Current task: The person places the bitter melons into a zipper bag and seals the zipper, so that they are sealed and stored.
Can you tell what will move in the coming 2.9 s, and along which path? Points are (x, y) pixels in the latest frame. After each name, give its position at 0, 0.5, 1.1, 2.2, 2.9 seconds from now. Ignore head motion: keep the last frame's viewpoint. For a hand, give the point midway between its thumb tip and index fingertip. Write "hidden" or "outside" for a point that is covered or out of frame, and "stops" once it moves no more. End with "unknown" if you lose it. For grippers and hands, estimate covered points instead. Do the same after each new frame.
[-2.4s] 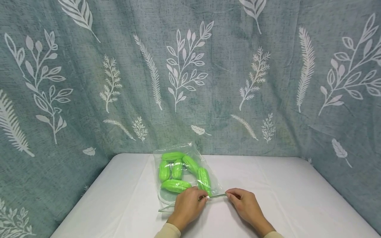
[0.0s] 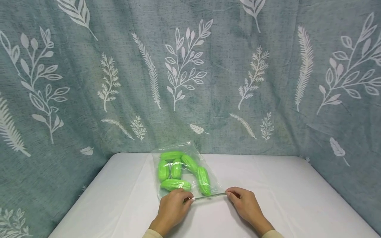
left hand: (198, 197) (196, 198) (192, 199) (181, 200) (174, 201)

